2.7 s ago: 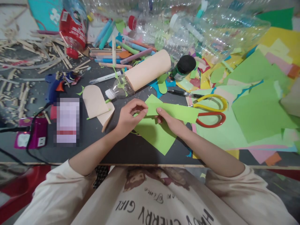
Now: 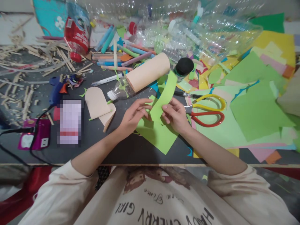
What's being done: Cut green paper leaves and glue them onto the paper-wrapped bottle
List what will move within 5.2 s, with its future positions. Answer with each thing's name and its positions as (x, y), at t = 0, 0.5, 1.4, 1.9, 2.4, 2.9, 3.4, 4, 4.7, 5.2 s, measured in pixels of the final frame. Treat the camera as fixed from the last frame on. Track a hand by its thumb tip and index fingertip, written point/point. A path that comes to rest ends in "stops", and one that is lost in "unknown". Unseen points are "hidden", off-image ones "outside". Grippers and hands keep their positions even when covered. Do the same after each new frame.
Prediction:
light green paper strip: (165, 97) (169, 102) (164, 102) (154, 99) (145, 82) (147, 90) (150, 94) (153, 97) (152, 96) (151, 95)
scissors with red and yellow handles: (196, 110) (196, 110) (196, 110) (196, 110) (194, 110) (199, 111) (194, 119) (188, 118) (188, 118) (191, 118)
left hand: (149, 111)/(153, 105) (155, 110)/(149, 113) (156, 118)/(154, 124) (152, 117)/(157, 112) (150, 111)/(151, 102) (150, 114)/(152, 103) (154, 118)/(155, 106) stops
right hand: (162, 106)/(162, 105) (161, 106)/(164, 119) (161, 105)/(160, 109) (163, 100)/(162, 108) (210, 117)/(200, 105) (199, 114)/(198, 107) (193, 126)/(190, 116) (183, 127)/(182, 114) (184, 126)/(182, 115) (188, 123)/(183, 116)

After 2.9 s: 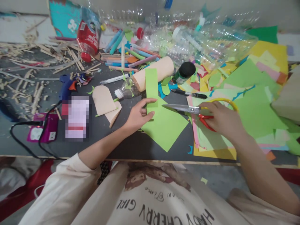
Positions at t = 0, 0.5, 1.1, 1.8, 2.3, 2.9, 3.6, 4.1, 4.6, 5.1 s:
light green paper strip: (152, 89) (155, 93) (158, 96) (157, 95) (156, 94) (154, 92) (163, 104) (161, 104) (157, 108) (158, 111)
scissors with red and yellow handles: (199, 111) (195, 117) (189, 117) (190, 116) (192, 117) (213, 113) (212, 110) stops
left hand: (154, 112)/(156, 102) (158, 115)/(159, 104) (159, 117)/(161, 106) (160, 116)/(162, 105) (159, 116)/(161, 104) (156, 112)/(159, 105) (159, 116)/(159, 116) (150, 103)/(147, 101) (156, 111)/(155, 110) (155, 112)/(153, 101)
right hand: (199, 114)/(198, 107) (193, 125)/(191, 115) (185, 125)/(184, 113) (185, 124)/(183, 114) (189, 121)/(184, 115) (213, 120)/(210, 112) (166, 116)/(166, 123) (170, 100)/(174, 105) (158, 114)/(158, 113) (159, 109)/(160, 104)

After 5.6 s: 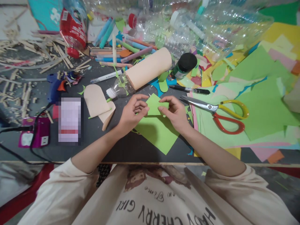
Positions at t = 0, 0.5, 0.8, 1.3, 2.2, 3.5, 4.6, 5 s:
light green paper strip: (157, 109) (157, 109) (157, 109) (157, 109) (152, 104) (150, 108) (141, 103) (148, 110)
clear bottle wrapped in peach paper: (142, 72) (142, 72) (142, 72) (142, 72) (142, 72) (142, 72) (142, 72) (138, 56)
left hand: (150, 108)/(147, 100) (147, 109)/(147, 101) (148, 109)/(147, 102) (148, 109)/(147, 102) (143, 103)/(141, 97) (145, 106)/(146, 102) (144, 106)/(143, 107) (147, 111)/(144, 115)
right hand: (158, 106)/(160, 104) (158, 107)/(160, 104) (158, 107)/(160, 104) (158, 107)/(160, 104) (163, 103)/(164, 98) (154, 116)/(147, 106) (150, 86)/(145, 74) (143, 70)/(131, 42)

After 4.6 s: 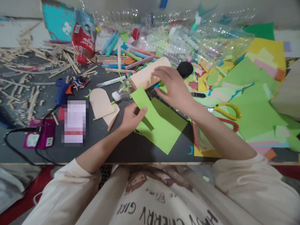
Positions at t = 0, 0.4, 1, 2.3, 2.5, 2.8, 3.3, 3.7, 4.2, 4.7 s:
light green paper strip: (144, 105) (151, 111) (149, 111) (148, 112) (147, 113) (149, 114) stops
clear bottle wrapped in peach paper: (143, 77) (141, 64) (194, 123) (190, 119) stops
left hand: (147, 108)/(146, 109) (150, 112)/(146, 117) (151, 109)/(141, 105) (155, 119)/(154, 106) (153, 120)/(156, 108) (153, 120)/(157, 110) (154, 121)/(158, 111) (155, 123)/(157, 111) stops
right hand: (152, 90)/(148, 79) (146, 76)/(136, 53) (187, 130)/(185, 109) (185, 127)/(180, 107) (184, 127)/(180, 108) (183, 127)/(180, 109) (182, 126)/(177, 110) (181, 126)/(178, 110) (178, 128)/(178, 107) (160, 126)/(162, 107)

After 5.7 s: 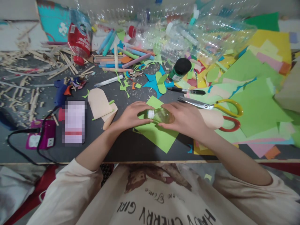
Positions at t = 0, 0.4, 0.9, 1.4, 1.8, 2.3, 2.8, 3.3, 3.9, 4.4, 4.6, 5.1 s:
light green paper strip: (146, 114) (145, 115) (146, 115) (148, 112) (148, 116) (148, 118) (150, 118) (150, 119) (150, 119) (150, 110) stops
clear bottle wrapped in peach paper: (186, 117) (186, 118) (186, 118) (187, 116) (187, 118) (187, 119) (192, 120) (192, 121) (191, 121) (190, 116) stops
left hand: (154, 122)/(154, 111) (155, 123)/(156, 111) (154, 122)/(156, 111) (146, 104)/(148, 105) (151, 110)/(151, 110) (152, 112)/(151, 114) (154, 114)/(154, 112) (155, 114)/(151, 114) (155, 113)/(150, 114) (152, 115)/(151, 106) stops
right hand: (159, 124)/(162, 110) (159, 125)/(162, 106) (159, 124)/(161, 110) (159, 121)/(163, 106) (159, 124)/(163, 110) (159, 125)/(162, 111) (163, 126)/(167, 110) (163, 127)/(167, 112) (163, 127)/(167, 111) (162, 116)/(166, 104) stops

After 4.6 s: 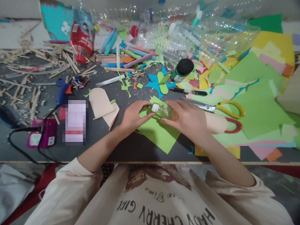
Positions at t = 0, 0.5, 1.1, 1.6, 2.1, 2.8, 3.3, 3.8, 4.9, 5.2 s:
light green paper strip: (150, 111) (149, 111) (149, 111) (152, 112) (152, 111) (151, 110) (151, 110) (150, 102) (149, 96) (149, 95)
clear bottle wrapped in peach paper: (190, 117) (190, 117) (190, 118) (190, 117) (191, 116) (192, 117) (191, 116) (192, 106) (189, 102) (189, 102)
left hand: (155, 114)/(152, 106) (154, 113)/(151, 107) (153, 112)/(150, 110) (152, 111)/(151, 112) (151, 112)/(151, 112) (152, 112)/(150, 112) (149, 111)/(149, 115) (143, 99)/(144, 100) (144, 98)/(144, 97) (146, 99)/(145, 98)
right hand: (161, 118)/(166, 105) (161, 117)/(165, 105) (161, 118)/(165, 105) (161, 117)/(165, 104) (162, 117)/(166, 104) (163, 116)/(167, 103) (163, 116)/(168, 103) (159, 111)/(163, 94) (158, 106)/(158, 94) (158, 106)/(158, 93)

